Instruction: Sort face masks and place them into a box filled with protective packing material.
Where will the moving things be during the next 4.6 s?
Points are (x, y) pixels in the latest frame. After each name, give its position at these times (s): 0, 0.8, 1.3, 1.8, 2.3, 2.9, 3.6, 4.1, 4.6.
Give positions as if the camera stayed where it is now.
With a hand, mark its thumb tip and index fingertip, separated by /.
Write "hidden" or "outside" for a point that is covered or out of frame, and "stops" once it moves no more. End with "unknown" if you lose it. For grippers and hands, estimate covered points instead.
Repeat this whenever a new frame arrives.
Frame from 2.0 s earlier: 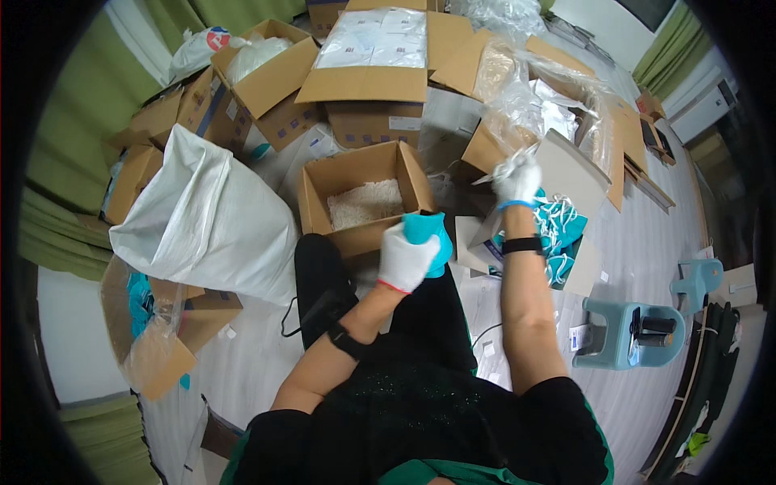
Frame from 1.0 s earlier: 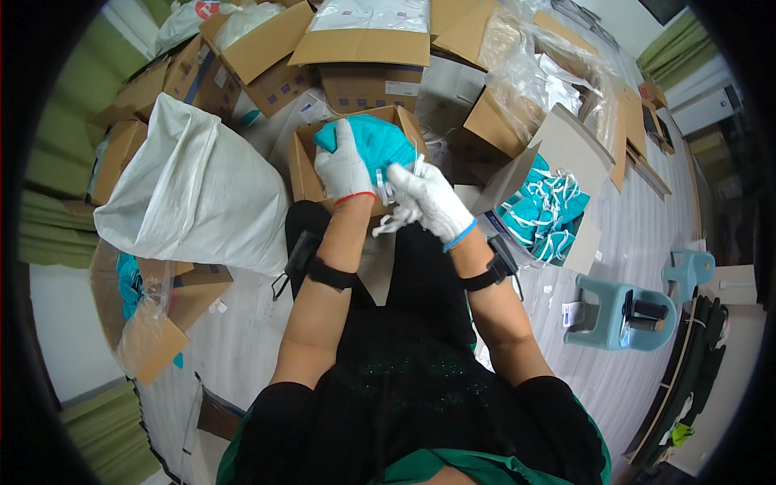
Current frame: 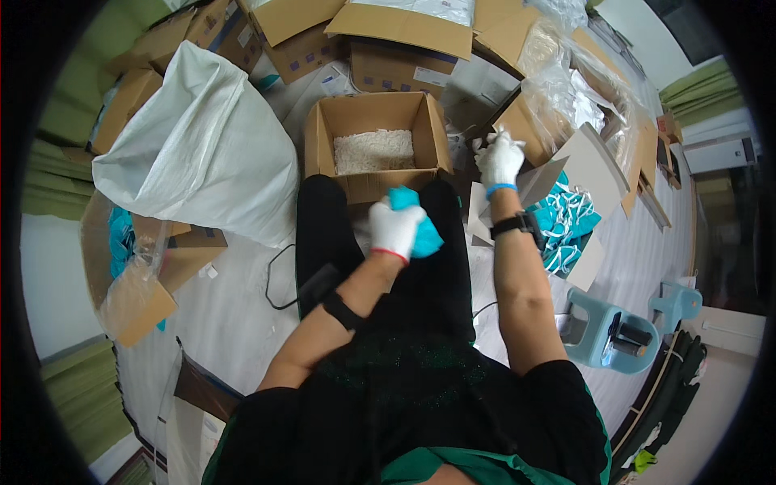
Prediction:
teal face mask: (416, 223) (351, 138) stops
bunch of white elastic straps: (492, 143) (477, 153) (486, 150) (457, 243) (539, 219) (486, 271) (511, 252) (474, 277) (526, 341)
left hand: (419, 204)/(415, 201) (450, 167)/(467, 155) (465, 173)/(460, 186) (437, 266)/(438, 259) (424, 205)/(421, 221) (476, 292)/(479, 285) (461, 221)/(456, 238) (472, 274)/(472, 286) (414, 305)/(382, 313)
right hand: (501, 129)/(490, 137) (512, 109)/(501, 117) (520, 118)/(507, 123) (453, 257)/(463, 262) (539, 227)/(529, 236) (487, 289)/(495, 292) (518, 270)/(508, 267) (483, 278)/(489, 268) (534, 344)/(529, 328)

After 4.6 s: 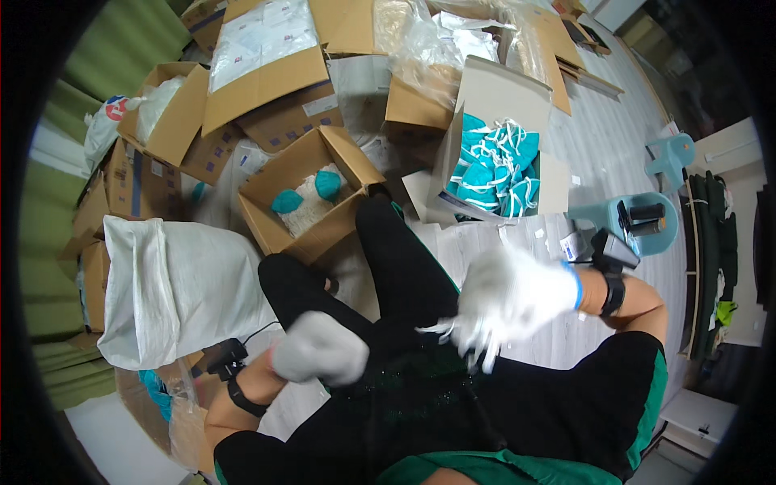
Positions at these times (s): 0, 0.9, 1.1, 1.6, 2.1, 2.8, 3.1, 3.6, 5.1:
teal face mask: (286, 201) (286, 201) (286, 201) (286, 201) (286, 201) (286, 201) (286, 201) (295, 201) (302, 208)
teal face mask: (327, 184) (327, 184) (327, 184) (327, 184) (327, 184) (327, 184) (327, 184) (324, 187) (321, 206)
bunch of white elastic straps: (473, 333) (446, 183) (439, 229) (442, 354) (430, 318) (370, 190) (314, 184) hidden hidden
left hand: (344, 353)/(327, 369) (447, 252)/(449, 262) (429, 252)/(421, 284) (375, 371)/(364, 374) (319, 337)/(310, 354) (271, 211)/(272, 219) (288, 216)/(285, 216) (286, 204)/(283, 201) (293, 220)/(296, 216)
right hand: (480, 335)/(473, 317) (437, 142)/(435, 170) (421, 184)/(433, 201) (455, 360)/(479, 335) (480, 319)/(476, 316) (374, 182)/(371, 176) (326, 191)/(322, 183) (340, 188)/(340, 181) (326, 192)/(320, 189)

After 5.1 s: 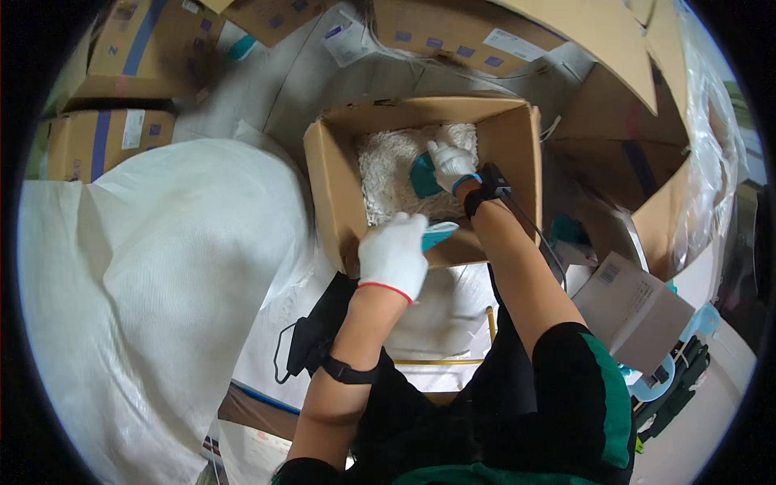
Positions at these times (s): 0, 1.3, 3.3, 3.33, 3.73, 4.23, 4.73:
teal face mask: hidden hidden hidden hidden (639, 348) (660, 362) (708, 381)
right hand: (443, 163)/(437, 151) (532, 187)/(530, 160) (646, 354)/(657, 340) (643, 350)/(656, 334) (648, 349)/(653, 345) (668, 359)/(669, 355) (668, 369)/(668, 362)

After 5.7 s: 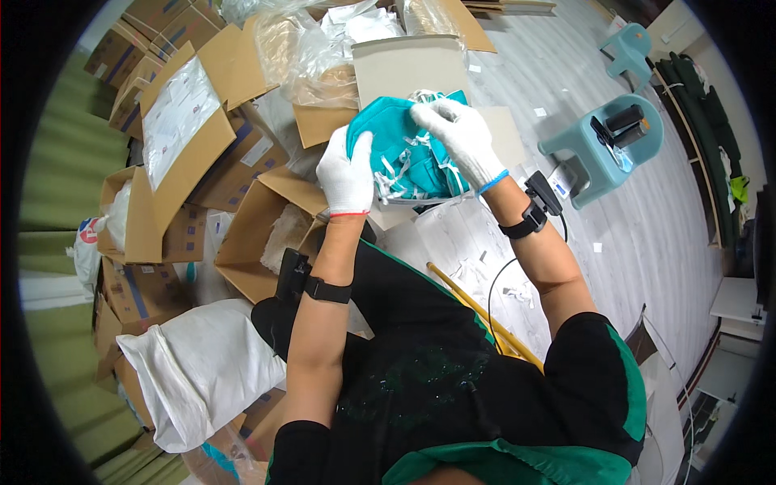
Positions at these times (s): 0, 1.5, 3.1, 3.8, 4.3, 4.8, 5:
teal face mask: (378, 131) (357, 124) (226, 237) (204, 339) hidden hidden hidden
teal face mask: (400, 143) (363, 124) (230, 236) (205, 339) hidden hidden hidden
bunch of white elastic straps: hidden (423, 198) (285, 280) (284, 132) (204, 253) (232, 249) (234, 248)
left hand: (368, 133)/(360, 126) (343, 125)/(348, 122) (202, 234)/(211, 229) (203, 343)/(209, 334) (152, 369)/(137, 369) (210, 258)/(240, 241) (229, 260)/(247, 253)
right hand: (421, 111)/(424, 124) (400, 137)/(403, 165) (255, 241)/(264, 254) (278, 119)/(280, 137) (163, 190)/(168, 219) (176, 197)/(183, 221) (188, 189)/(194, 214)

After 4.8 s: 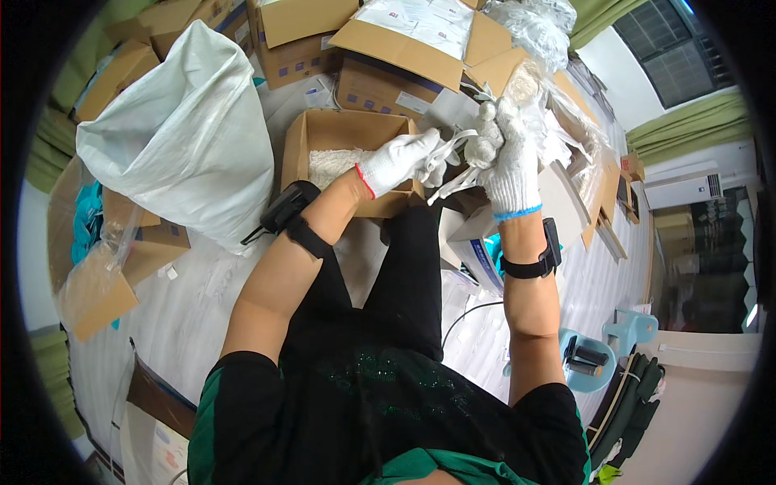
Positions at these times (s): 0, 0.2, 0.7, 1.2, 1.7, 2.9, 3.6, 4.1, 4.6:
bunch of white elastic straps: (461, 158) (466, 161) (478, 168) (489, 162) (486, 169) (489, 170) (564, 263) (497, 243) (505, 240)
left hand: (431, 131)/(450, 156) (444, 155)/(454, 170) (460, 183)/(459, 198) (447, 149)/(448, 172) (458, 167)/(470, 178) (468, 209)/(466, 220) (362, 225)/(350, 237) (479, 195)/(487, 244) (486, 254)/(474, 277)
right hand: (506, 100)/(489, 111) (510, 110)/(496, 120) (534, 121)/(520, 130) (538, 123)/(522, 129) (528, 132)/(516, 145) (490, 152)/(486, 153) (550, 257)/(545, 255) (551, 172)/(549, 200) (542, 174)/(534, 194)

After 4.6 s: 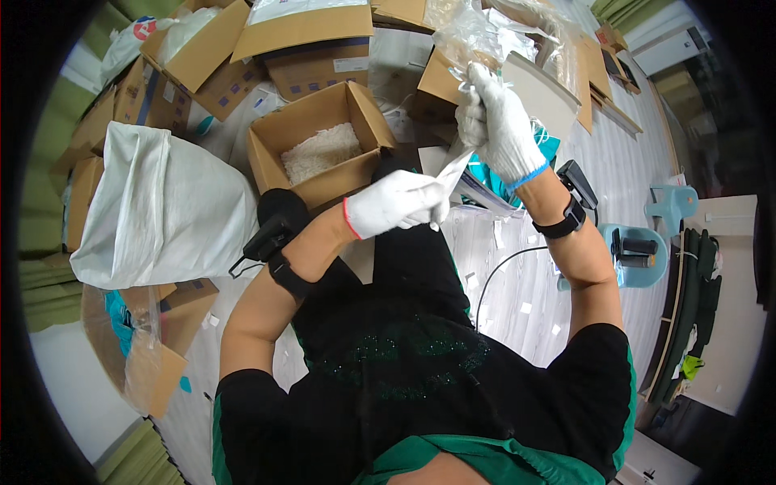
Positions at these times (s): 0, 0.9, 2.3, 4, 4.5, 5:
bunch of white elastic straps: (458, 164) (411, 213) (334, 99) hidden hidden hidden
teal face mask: hidden hidden hidden hidden (510, 167) (524, 161)
left hand: (442, 188)/(440, 218) (402, 223)/(399, 225) (277, 155)/(283, 154) (302, 130)/(295, 124) (413, 166)/(413, 158) (459, 171)/(457, 162)
right hand: (469, 72)/(470, 97) (401, 246)/(411, 235) (327, 110)/(329, 106) (498, 137)/(499, 135) (529, 176)/(524, 156) (559, 151)/(562, 146)

